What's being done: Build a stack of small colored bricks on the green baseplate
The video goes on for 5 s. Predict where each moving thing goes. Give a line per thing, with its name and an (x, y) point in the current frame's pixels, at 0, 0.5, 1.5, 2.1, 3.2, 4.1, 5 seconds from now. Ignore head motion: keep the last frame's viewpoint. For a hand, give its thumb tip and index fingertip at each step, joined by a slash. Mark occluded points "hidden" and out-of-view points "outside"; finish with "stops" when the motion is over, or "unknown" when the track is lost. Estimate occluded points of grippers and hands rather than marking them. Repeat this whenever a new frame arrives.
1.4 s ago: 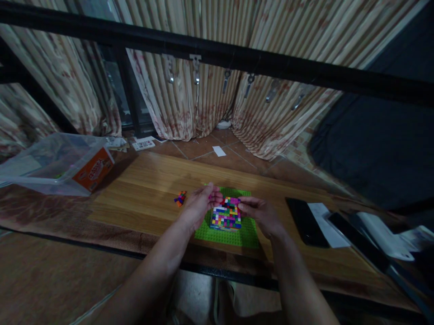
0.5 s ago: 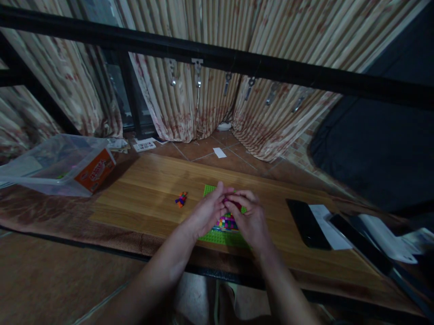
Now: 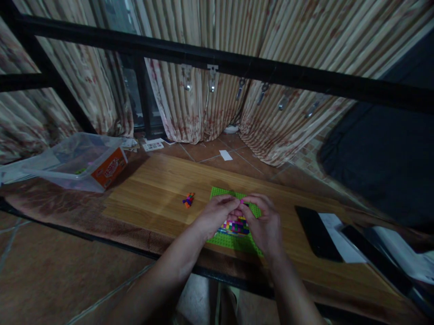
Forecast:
left hand: (244, 200)/(240, 205) (245, 203)/(242, 206) (223, 190)/(221, 192) (223, 193)/(223, 194) (193, 198)/(193, 199) (227, 200)/(226, 198) (237, 200)/(234, 203)
right hand: (243, 204)/(242, 203) (241, 207)/(240, 204) (248, 208)/(246, 210) (244, 210)/(245, 207) (253, 202)/(254, 199) (241, 203)/(236, 196) (249, 201)/(247, 198)

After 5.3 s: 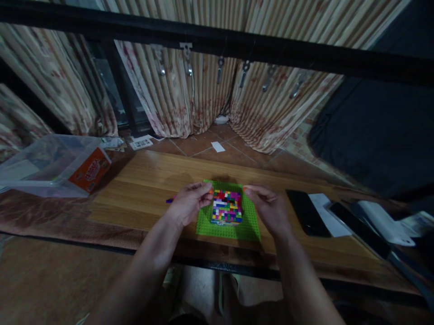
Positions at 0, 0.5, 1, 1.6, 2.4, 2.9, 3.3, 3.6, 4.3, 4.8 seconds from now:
small orange brick: (211, 192) (210, 192) (211, 192) (214, 193) (210, 191) (207, 190) (211, 191) (214, 192) (220, 194) (221, 196)
left hand: (214, 184)/(211, 189) (213, 185)/(210, 189) (214, 185)/(210, 189) (216, 188)/(217, 189) (218, 187)/(217, 190) (210, 183)/(211, 187) (210, 186)/(212, 187) (214, 191)/(215, 188) (224, 195)/(222, 188) (225, 193)/(224, 195)
right hand: (247, 191)/(244, 189) (234, 199)/(233, 197) (232, 199)/(235, 192) (234, 195)/(236, 188) (234, 194)/(231, 192) (232, 198)/(230, 197) (230, 198)/(232, 193) (229, 198)/(232, 191) (227, 196)/(221, 189) (222, 198)/(218, 194)

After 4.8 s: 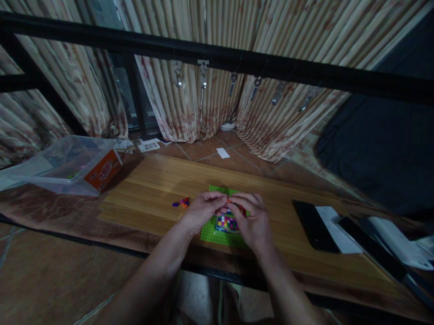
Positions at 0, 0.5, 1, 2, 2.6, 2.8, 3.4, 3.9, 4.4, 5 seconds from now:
left hand: (232, 200)/(231, 202) (204, 191)/(208, 193) (181, 201)/(184, 196) (182, 197)/(186, 197) (232, 206)/(229, 202) (231, 205)/(228, 201) (185, 196)/(186, 202) (177, 199)/(183, 197) (186, 201)/(190, 202) (184, 201)/(189, 202)
right hand: (229, 204)/(225, 201) (239, 202)/(238, 202) (235, 204)/(235, 205) (247, 197)/(247, 192) (231, 206)/(224, 199) (231, 206)/(225, 203) (232, 205)/(231, 203) (232, 204)/(232, 202) (231, 204)/(233, 199) (241, 198)/(242, 195)

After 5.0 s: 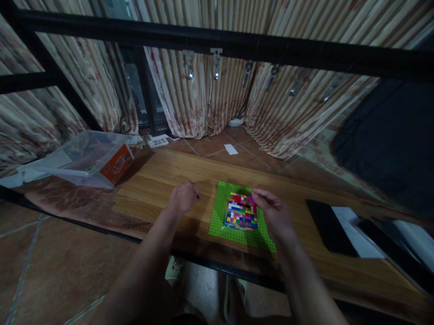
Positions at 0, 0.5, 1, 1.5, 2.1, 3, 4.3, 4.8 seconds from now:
long purple brick: hidden hidden (183, 198) (201, 188) (237, 194) (237, 201) (240, 199) (239, 198)
left hand: (193, 195)/(197, 197) (185, 199)/(192, 196) (182, 200)/(185, 200) (204, 193)/(206, 194) (238, 196)/(236, 199) (220, 195)/(223, 192) (232, 202)/(240, 190) (233, 201)/(240, 189)
right hand: (252, 194)/(253, 191) (253, 195)/(252, 192) (250, 196)/(249, 193) (249, 193)/(245, 190) (241, 197)/(236, 194) (239, 198)/(238, 198) (245, 194)/(244, 192) (239, 195)/(239, 194)

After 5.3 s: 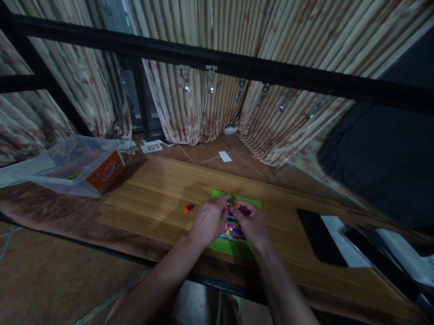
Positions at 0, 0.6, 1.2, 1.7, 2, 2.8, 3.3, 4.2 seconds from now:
small dark blue brick: hidden (189, 208) (208, 208) (226, 207) (229, 208) (225, 207) hidden hidden
small orange brick: (186, 211) (186, 211) (186, 211) (186, 211) (186, 211) (186, 211) (192, 209) (205, 203)
small red brick: hidden hidden hidden (188, 206) (188, 206) (188, 206) (185, 206) (208, 198)
left hand: (225, 209)/(232, 198) (186, 209)/(189, 204) (204, 203)/(207, 204) (226, 209)/(229, 210) (228, 209)/(229, 208) (227, 211)/(229, 207) (187, 210)/(186, 206) (208, 198)/(209, 199)
right hand: (230, 206)/(232, 203) (229, 207)/(231, 204) (245, 202)/(244, 201) (241, 204)/(240, 202) (241, 204)/(240, 201) (229, 204)/(231, 202) (228, 206)/(229, 203) (223, 206)/(217, 199)

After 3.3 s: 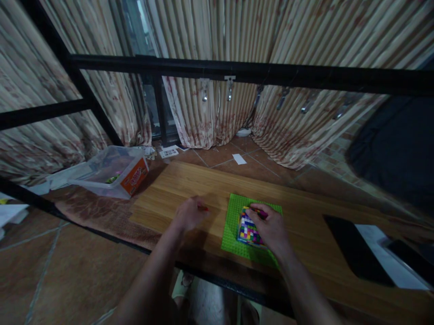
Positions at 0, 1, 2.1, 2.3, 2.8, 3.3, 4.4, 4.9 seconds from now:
small orange brick: (212, 211) (227, 206) hidden hidden hidden hidden (233, 214) (234, 217)
small red brick: (204, 209) (228, 201) (242, 211) (242, 211) (245, 212) hidden hidden hidden
left hand: (206, 213)/(206, 209) (229, 202)/(229, 203) (241, 210)/(238, 213) (246, 212)/(241, 215) (246, 211)/(244, 215) (246, 212)/(243, 214) (225, 191)/(242, 202) (227, 190)/(245, 203)
right hand: (247, 210)/(248, 207) (244, 210)/(238, 203) (249, 209)/(245, 210) (246, 210)/(243, 210) (250, 211)/(247, 208) (247, 208)/(247, 206) (243, 214)/(237, 206) (243, 215)/(238, 213)

